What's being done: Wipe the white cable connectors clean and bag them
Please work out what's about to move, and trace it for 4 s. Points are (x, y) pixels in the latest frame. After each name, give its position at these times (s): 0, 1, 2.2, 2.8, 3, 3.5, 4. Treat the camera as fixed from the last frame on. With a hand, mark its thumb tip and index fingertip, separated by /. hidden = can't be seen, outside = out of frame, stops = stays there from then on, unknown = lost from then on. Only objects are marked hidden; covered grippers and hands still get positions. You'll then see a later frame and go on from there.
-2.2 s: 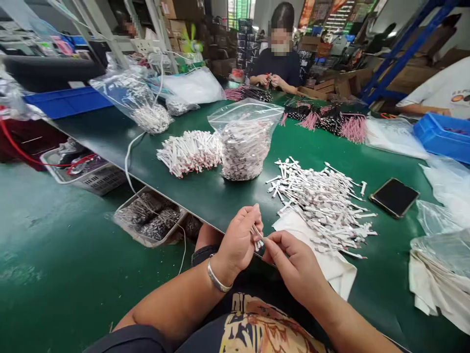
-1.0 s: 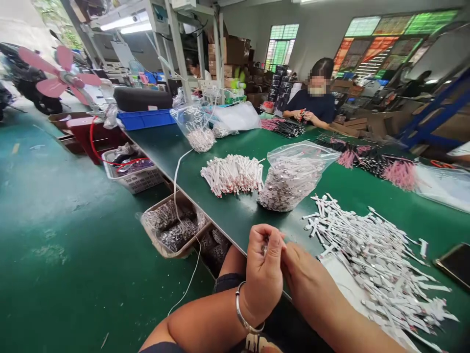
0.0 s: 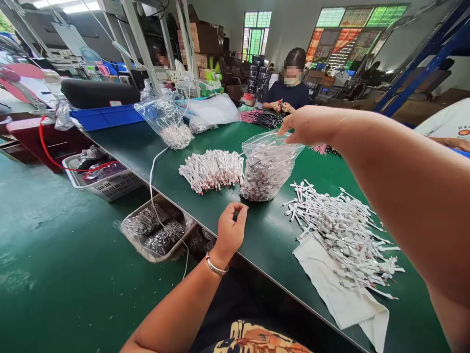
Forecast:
bunch of white cable connectors: hidden hidden (309, 267) (305, 266) (289, 266) (270, 264) (279, 245)
left hand: (245, 210)/(246, 210) (249, 210)/(249, 211) (306, 274)/(304, 261) (301, 266)/(298, 262) (285, 242)/(282, 249) (277, 243)/(272, 245) (297, 255)/(292, 242)
right hand: (278, 129)/(287, 134) (294, 210)/(289, 212) (322, 277)/(318, 267) (320, 281)/(314, 277) (302, 286)/(292, 284) (302, 222)/(295, 221) (316, 252)/(314, 256)

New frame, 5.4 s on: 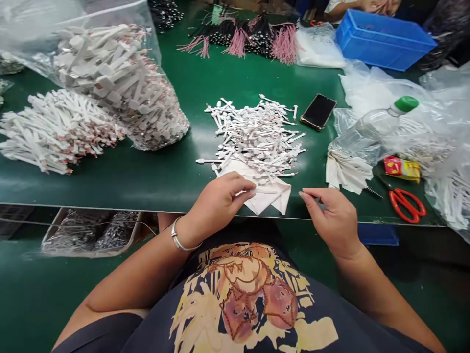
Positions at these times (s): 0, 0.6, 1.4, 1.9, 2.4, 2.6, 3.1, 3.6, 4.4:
cream wiping rag: (347, 172) (337, 174) (351, 217) (336, 218) outside (412, 97) (458, 114) (393, 110) (259, 190)
clear bottle with green cap: (371, 130) (371, 130) (371, 130) (371, 130) (371, 130) (363, 129) (382, 125) (361, 130) (361, 130)
white cable connector: (267, 189) (261, 189) hidden hidden (261, 190) (261, 190) (260, 191) (261, 192) (253, 190)
left hand: (249, 194)/(253, 191) (252, 199)/(252, 186) (351, 197)/(332, 192) (333, 198)/(315, 201) (239, 181)/(236, 179) (231, 188)/(228, 187) (244, 198)/(248, 190) (249, 201)/(250, 195) (249, 199)/(247, 198)
right hand: (304, 197)/(302, 192) (326, 154)/(332, 162) (402, 195)/(388, 192) (348, 220)/(339, 229) (432, 108)/(417, 111) (374, 106)/(399, 101) (453, 102)/(403, 109) (377, 129)/(365, 130) (271, 195)/(262, 194)

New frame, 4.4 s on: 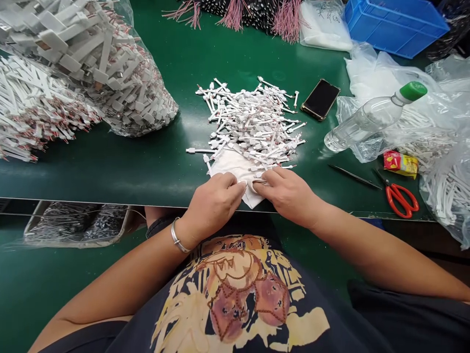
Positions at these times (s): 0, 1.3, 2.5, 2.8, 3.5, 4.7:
cream wiping rag: (255, 183) (274, 178) (272, 180) (271, 179) (300, 176) (335, 169)
white cable connector: (248, 183) (255, 182) (258, 181) (255, 184) (257, 191) hidden
left hand: (243, 193)/(241, 192) (243, 193)/(244, 190) (251, 188)/(247, 190) (245, 193)/(247, 187) (245, 192)/(242, 196) (147, 184)/(149, 192)
right hand: (267, 189)/(258, 188) (287, 183)/(276, 184) (273, 189)/(269, 187) (279, 189)/(265, 186) (311, 178)/(296, 179) (204, 155)/(207, 154)

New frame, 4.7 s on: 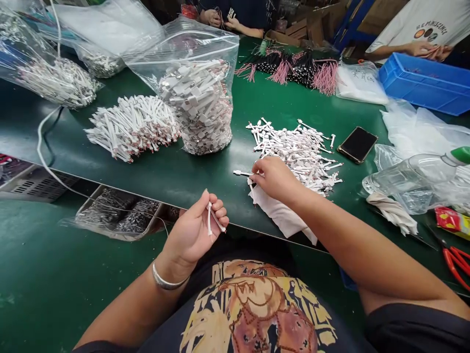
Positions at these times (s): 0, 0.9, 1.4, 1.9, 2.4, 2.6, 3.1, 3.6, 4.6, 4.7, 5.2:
bunch of white cable connectors: (214, 219) (217, 206) (213, 211) (213, 213) (203, 210) (206, 205) (216, 210) (216, 217) (230, 212) (231, 212) (233, 215)
flat white cloth: (283, 213) (283, 213) (283, 213) (283, 213) (283, 213) (283, 213) (283, 213) (283, 213) (282, 214) (280, 213) (270, 212)
white cable connector: (245, 174) (239, 205) (235, 207) (220, 220) hidden hidden hidden hidden hidden hidden hidden
white cable connector: hidden hidden hidden (247, 187) (243, 193) (241, 195) (236, 210) (223, 215) hidden hidden hidden
left hand: (210, 193)/(214, 200) (230, 204)/(233, 200) (232, 216)/(233, 199) (214, 200)/(212, 208) (218, 202)/(218, 195) (226, 205)/(224, 189) (235, 212)/(238, 206) (219, 193)/(217, 203) (250, 210)/(253, 207) (253, 219)/(261, 209) (254, 217)/(255, 204)
right hand: (252, 177)/(253, 176) (255, 208)/(249, 198) (255, 215)/(249, 208) (232, 241)/(226, 237) (253, 197)/(259, 203) (254, 199)/(259, 205) (257, 215)/(253, 207) (255, 194)/(248, 192) (274, 183)/(272, 180) (281, 178)/(281, 174) (270, 201)/(273, 195)

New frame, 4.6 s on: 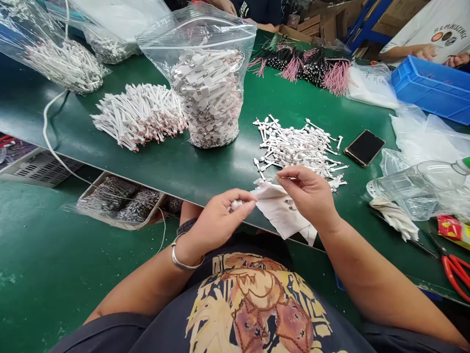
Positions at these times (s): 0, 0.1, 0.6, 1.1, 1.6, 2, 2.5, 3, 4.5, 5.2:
bunch of white cable connectors: (235, 205) (235, 205) (238, 208) (222, 207) (218, 211) (225, 206) (224, 205) (225, 203) (215, 205) (222, 204)
flat white cloth: (285, 211) (283, 210) (274, 208) (285, 205) (270, 210) (284, 216) stops
white cable connector: (259, 168) (259, 168) (259, 168) (259, 168) (259, 168) (258, 165) (256, 163) (252, 199) (227, 214) hidden
left hand: (255, 204)/(258, 201) (257, 213)/(265, 205) (259, 211)/(261, 199) (239, 195)/(236, 204) (224, 189)/(222, 191) (208, 179)/(232, 181) (203, 176)/(232, 180) (245, 201)/(246, 198) (230, 191)/(223, 199) (246, 205)/(243, 201)
right hand: (280, 179)/(278, 176) (288, 174)/(288, 170) (277, 196)/(279, 191) (253, 232)/(246, 231) (270, 194)/(265, 185) (257, 186)/(259, 193) (267, 168)/(260, 168) (261, 206)/(257, 198) (267, 164)/(266, 167) (257, 207)/(247, 204)

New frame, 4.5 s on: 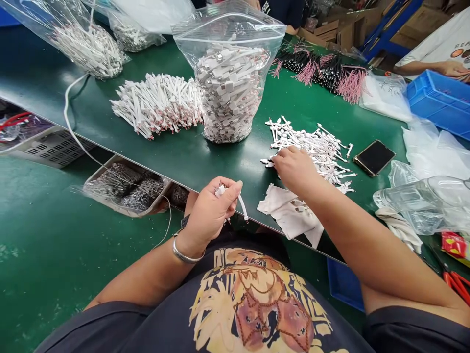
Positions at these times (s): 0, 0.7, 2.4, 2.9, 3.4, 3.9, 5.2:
bunch of white cable connectors: (228, 196) (235, 196) outside hidden hidden hidden hidden
white cable connector: hidden hidden hidden hidden hidden (256, 175) (267, 182)
left hand: (244, 184)/(235, 191) (259, 199)/(255, 195) (194, 147)/(191, 135) (201, 149)/(196, 139) (208, 149)/(205, 140) (247, 172)/(248, 163) (265, 185)/(265, 182)
right hand: (277, 163)/(275, 166) (268, 203)/(260, 199) (229, 5)/(251, 32) (218, 2)/(253, 31) unknown

